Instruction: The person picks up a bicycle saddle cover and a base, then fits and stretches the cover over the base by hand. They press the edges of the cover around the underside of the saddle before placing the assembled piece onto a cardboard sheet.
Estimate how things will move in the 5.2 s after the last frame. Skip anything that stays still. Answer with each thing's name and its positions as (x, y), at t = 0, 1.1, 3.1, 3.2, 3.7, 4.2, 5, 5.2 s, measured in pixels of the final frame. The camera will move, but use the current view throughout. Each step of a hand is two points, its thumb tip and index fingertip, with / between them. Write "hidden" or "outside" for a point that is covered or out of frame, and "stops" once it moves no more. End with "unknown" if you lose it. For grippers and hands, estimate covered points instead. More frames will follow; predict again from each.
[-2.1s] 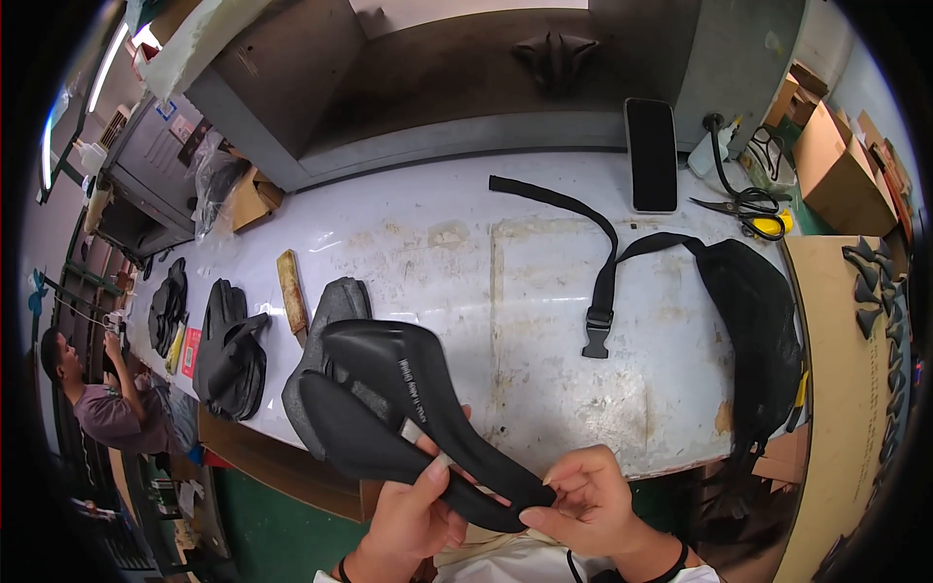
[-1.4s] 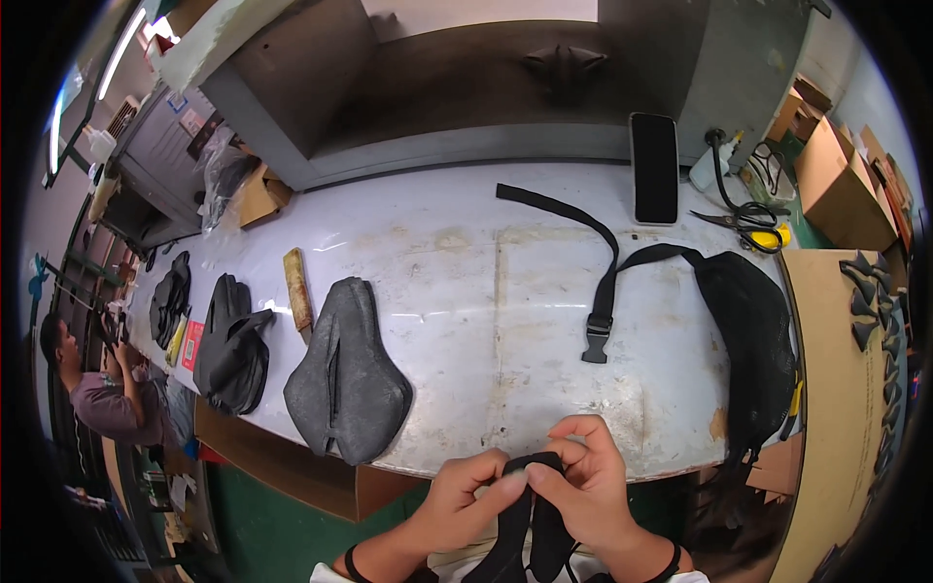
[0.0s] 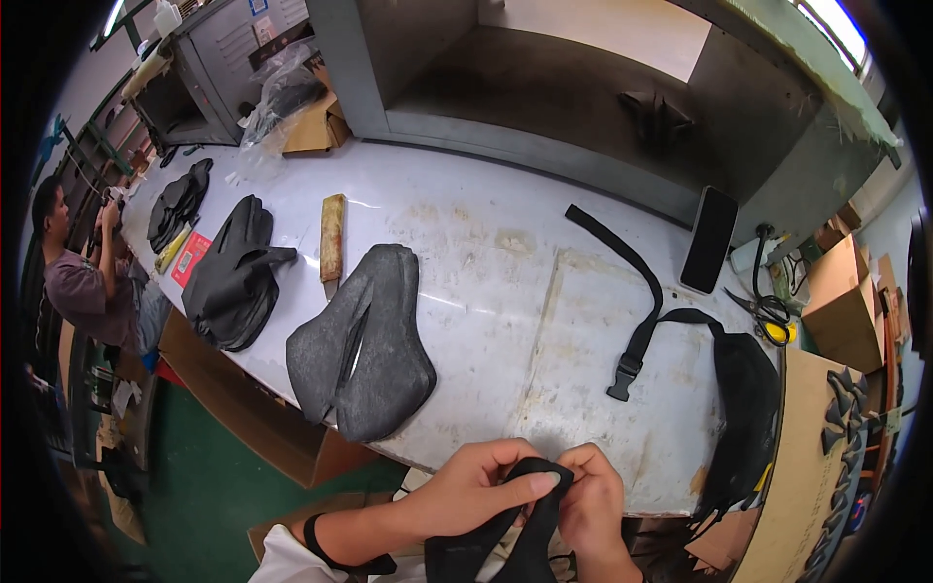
black saddle cover with center slit: (503, 542) (568, 96) stops
black saddle cover with center slit: (656, 120) (647, 134) (492, 535) (486, 527) (492, 525) (481, 525) (487, 514) (482, 514)
left hand: (547, 478)/(554, 477) (484, 442)/(483, 427) (488, 495)/(499, 474) (484, 487)/(494, 466) (484, 465)/(489, 447) (483, 463)/(484, 443) (453, 435)/(461, 419) (451, 436)/(459, 420)
right hand: (584, 477)/(559, 488) (667, 182)/(677, 162) (525, 468)/(518, 481) (527, 463)/(519, 484) (501, 501)/(484, 507) (487, 535)/(489, 540) (498, 567)/(497, 567) (493, 565)/(503, 569)

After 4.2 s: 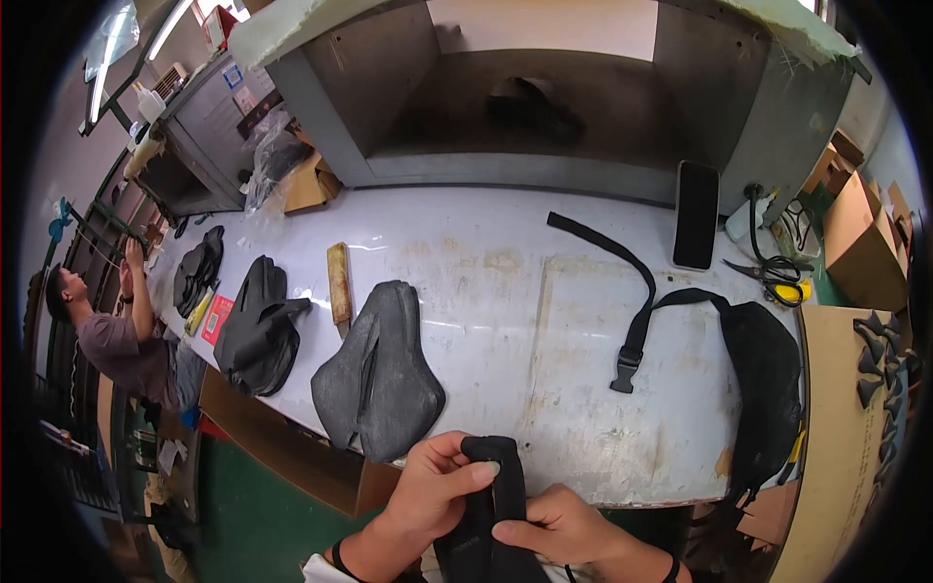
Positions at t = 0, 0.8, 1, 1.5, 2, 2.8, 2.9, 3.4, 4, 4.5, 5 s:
black saddle cover with center slit: (485, 525) (484, 514) (480, 515) (509, 506) (512, 527) (522, 544) (527, 540) (499, 467) (495, 467) (525, 458) (507, 467)
left hand: (487, 467)/(487, 449) (457, 444)/(463, 429) (454, 445)/(461, 430) (520, 483)/(527, 465) (529, 483)/(525, 498) (542, 499)/(523, 517) (538, 500)/(522, 522) (492, 472)/(496, 464) (519, 486)/(521, 477) (538, 508)/(548, 493) (456, 436)/(491, 477)
right hand: (501, 536)/(506, 541) (510, 566)/(515, 567) (509, 565)/(525, 570) (519, 502)/(533, 483) (551, 520)/(555, 497) (587, 492)/(580, 479) (587, 492)/(579, 476) (531, 505)/(523, 463) (541, 490)/(516, 457) (551, 497)/(534, 466) (519, 512)/(530, 460)

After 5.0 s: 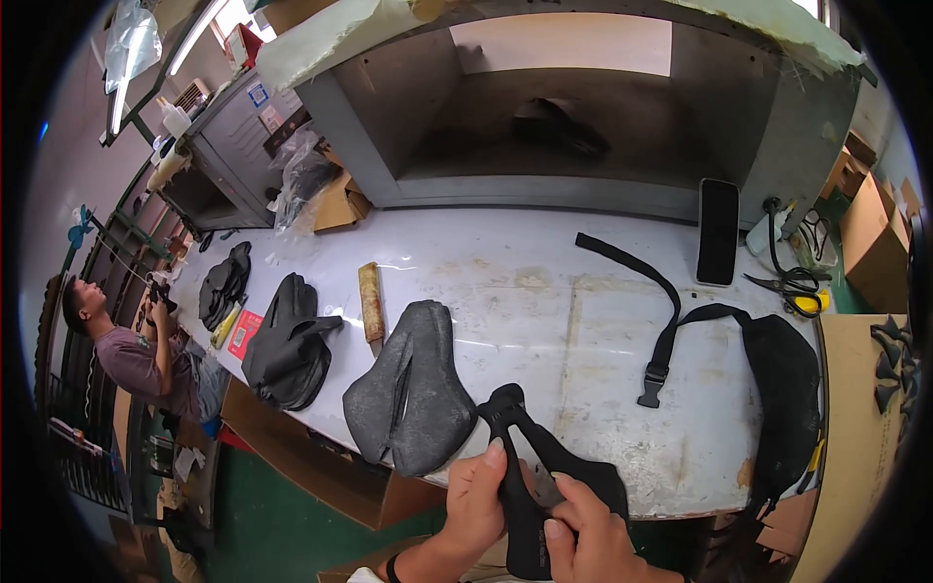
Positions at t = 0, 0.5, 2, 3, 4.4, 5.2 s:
black saddle cover with center slit: (542, 478) (569, 453) (493, 530) (480, 535) (505, 516) (512, 498)
left hand: (493, 449)/(524, 488) (584, 538)/(603, 530) (551, 534)/(542, 502) (523, 554)/(531, 525) (543, 493)/(551, 482) (533, 456)/(541, 449)
right hand: (553, 520)/(565, 470) (608, 479)/(614, 430) (571, 504)/(591, 512) (576, 509)/(578, 532) (585, 497)/(582, 520) (614, 484)/(574, 492)

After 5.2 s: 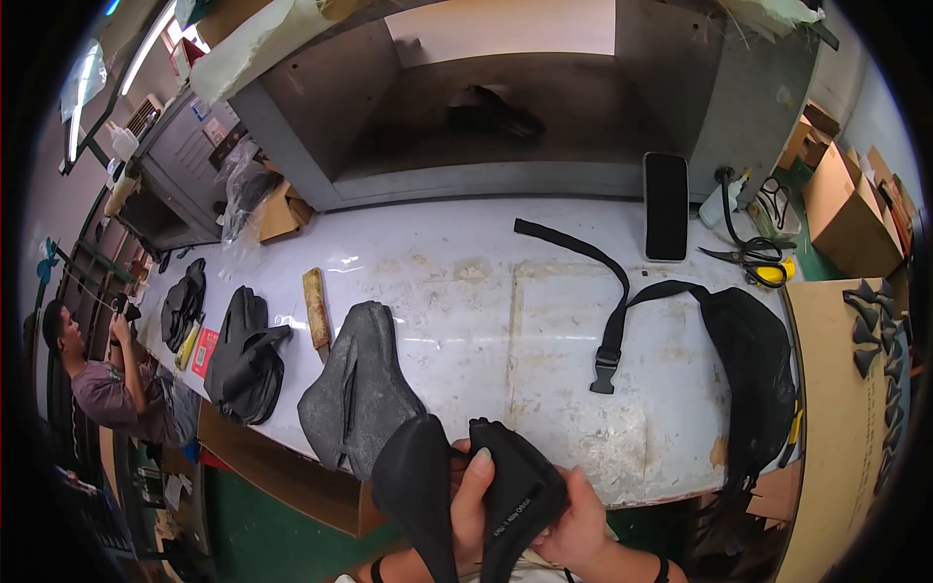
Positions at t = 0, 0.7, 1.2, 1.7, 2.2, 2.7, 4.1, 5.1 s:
black saddle cover with center slit: (464, 498) (512, 500) (549, 495) (555, 493) (546, 498) (524, 538) (553, 481) (610, 490)
left hand: (480, 455)/(489, 447) (450, 463)/(446, 460) (515, 499)/(502, 490) (518, 483)/(502, 496) (509, 492)/(501, 496) (508, 499)/(514, 512) (523, 458)/(532, 485) (479, 458)/(522, 453)
right hand: (569, 478)/(529, 489) (563, 500)/(575, 494) (522, 515)/(549, 454) (535, 515)/(539, 478) (543, 513)/(537, 485) (534, 520)/(534, 467) (567, 477)/(616, 395) (730, 420)/(666, 425)

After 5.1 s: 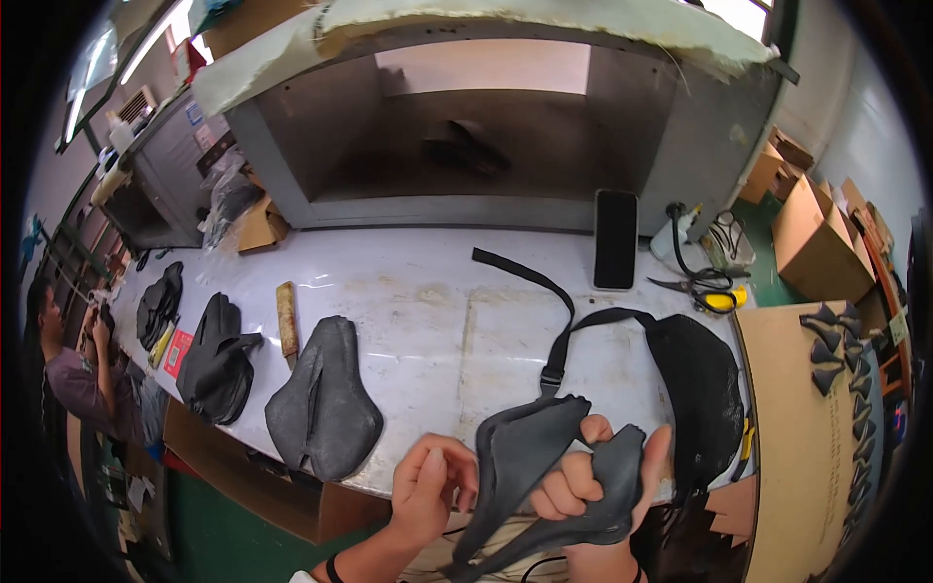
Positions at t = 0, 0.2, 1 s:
black saddle cover with center slit: (547, 488) (552, 482) (257, 451)
left hand: (428, 454)/(468, 454) (488, 483)/(505, 504) (384, 462)/(406, 464)
right hand: (664, 430)/(596, 429) (679, 429)/(615, 436) (367, 547)/(345, 505)

